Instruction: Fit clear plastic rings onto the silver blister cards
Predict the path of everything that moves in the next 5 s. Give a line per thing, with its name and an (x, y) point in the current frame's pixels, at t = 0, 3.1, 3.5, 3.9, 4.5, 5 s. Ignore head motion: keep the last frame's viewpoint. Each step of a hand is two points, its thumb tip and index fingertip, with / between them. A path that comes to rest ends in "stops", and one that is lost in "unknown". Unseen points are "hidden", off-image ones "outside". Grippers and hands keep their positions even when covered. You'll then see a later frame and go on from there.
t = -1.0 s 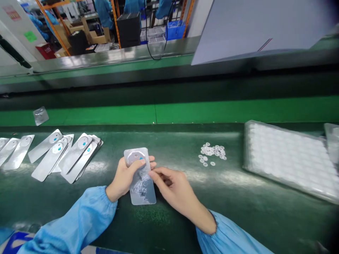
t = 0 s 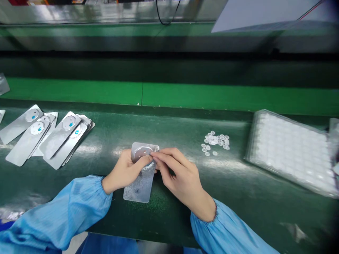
silver blister card: (141, 173) (144, 171) (155, 192) (155, 192) (153, 197) (157, 198)
clear plastic ring: hidden hidden (171, 187) (169, 186) (163, 174) hidden
left hand: (154, 156)/(150, 166) (152, 158)/(153, 148) (169, 192)/(177, 184) (167, 189)/(174, 183) (166, 187)/(147, 139) (166, 177)/(164, 163)
right hand: (158, 160)/(151, 155) (213, 227)/(203, 228) (173, 187)/(169, 194) (171, 192)/(170, 193) (165, 178)/(163, 183) (183, 168)/(172, 174)

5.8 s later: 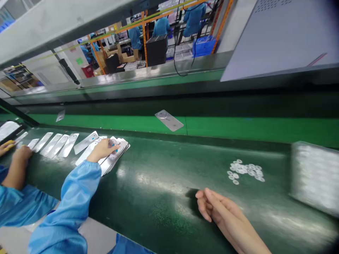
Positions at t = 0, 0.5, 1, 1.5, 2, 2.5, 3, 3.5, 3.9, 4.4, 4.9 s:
silver blister card: (110, 150) (149, 175) (175, 191) (174, 193) (174, 194) (173, 196) (177, 201) (173, 202) (174, 203) (175, 202) (180, 205)
left hand: (122, 147)/(115, 141) (156, 157)/(146, 152) (185, 178)/(184, 178) (185, 181)/(183, 186) (177, 184)/(177, 187) (180, 177)/(183, 186) (187, 185)/(185, 195) (186, 189)/(182, 194) (182, 183)/(175, 195) (179, 179)/(183, 189) (185, 183)/(181, 196)
right hand: (205, 190)/(195, 200) (178, 204)/(171, 192) (178, 197)/(181, 212) (191, 189)/(181, 181) (186, 183)/(183, 179) (187, 184)/(182, 183) (204, 200)/(197, 193) (192, 192)/(184, 188) (190, 192)/(186, 190) (212, 194)/(209, 199) (191, 191)/(187, 188)

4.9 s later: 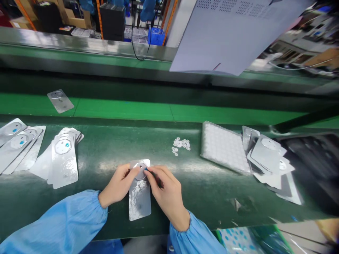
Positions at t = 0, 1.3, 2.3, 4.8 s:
left hand: (143, 167)/(140, 179) (146, 171)/(146, 173) (147, 171)/(150, 160) (82, 170)/(79, 159)
right hand: (148, 172)/(145, 171) (281, 235)/(284, 228) (147, 167)/(144, 167) unknown

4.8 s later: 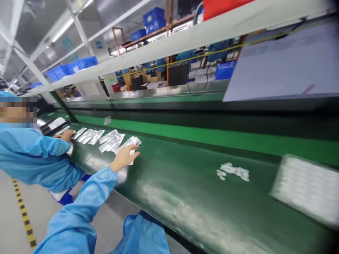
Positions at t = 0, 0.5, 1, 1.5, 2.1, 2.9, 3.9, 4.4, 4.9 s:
silver blister card: (130, 150) (129, 146) (141, 165) (132, 153) (134, 147) stops
silver blister card: hidden hidden (113, 138) (107, 136) (162, 163) (166, 167) (165, 171) (169, 174) (172, 176)
left hand: (140, 153)/(139, 148) (132, 147)/(130, 146) (119, 137)/(114, 130) (114, 132)/(111, 131) (170, 153)/(173, 150) (170, 157)/(177, 159) (169, 152)/(171, 155) unknown

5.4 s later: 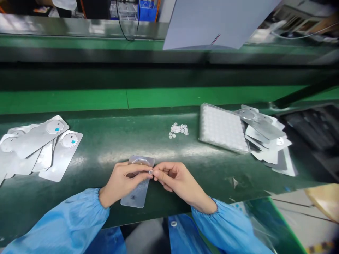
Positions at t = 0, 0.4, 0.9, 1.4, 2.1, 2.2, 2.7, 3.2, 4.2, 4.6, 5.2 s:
silver blister card: (137, 182) (136, 180) (136, 181) (137, 175) (139, 175) (140, 176) (140, 179) (135, 176) stops
clear plastic ring: (151, 171) (145, 166) (143, 165) (140, 160) (141, 157) (141, 158) (141, 158) (142, 158) (143, 162) (141, 159) (140, 158)
left hand: (151, 175)/(154, 171) (148, 171)/(143, 148) (144, 167)/(130, 141) (144, 162)/(140, 149) (140, 161)/(139, 147) (141, 163)/(140, 147) (142, 164)/(142, 148) (143, 160)/(147, 161) (145, 165)/(146, 157) (141, 164)/(135, 143) (142, 165)/(135, 143)
right hand: (151, 171)/(153, 180) (147, 165)/(146, 172) (142, 163)/(151, 170) (141, 164)/(141, 165) (147, 162)/(139, 156) (146, 163)/(139, 157) (145, 163)/(143, 162) (146, 166)/(141, 164) (145, 161)/(144, 165) (145, 159)/(143, 162) (143, 158)/(142, 163)

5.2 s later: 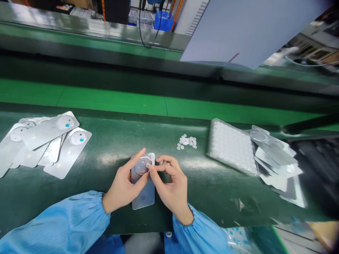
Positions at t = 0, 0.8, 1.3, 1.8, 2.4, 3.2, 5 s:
silver blister card: (143, 181) (138, 185) (135, 96) (135, 86) (135, 86) (135, 86) hidden
silver blister card: (52, 131) (52, 131) (51, 134) (114, 162) (132, 172) (134, 177) hidden
left hand: (150, 173)/(144, 149) (150, 167)/(144, 158) (62, 136)/(50, 118) (124, 144)/(124, 147) (141, 156)/(138, 163) (131, 153)/(132, 158) unknown
right hand: (152, 166)/(150, 171) (140, 185)/(149, 198) (138, 100)/(138, 114) (117, 162)/(121, 171) (150, 159)/(143, 157) (145, 160)/(140, 162) (294, 234)/(286, 231)

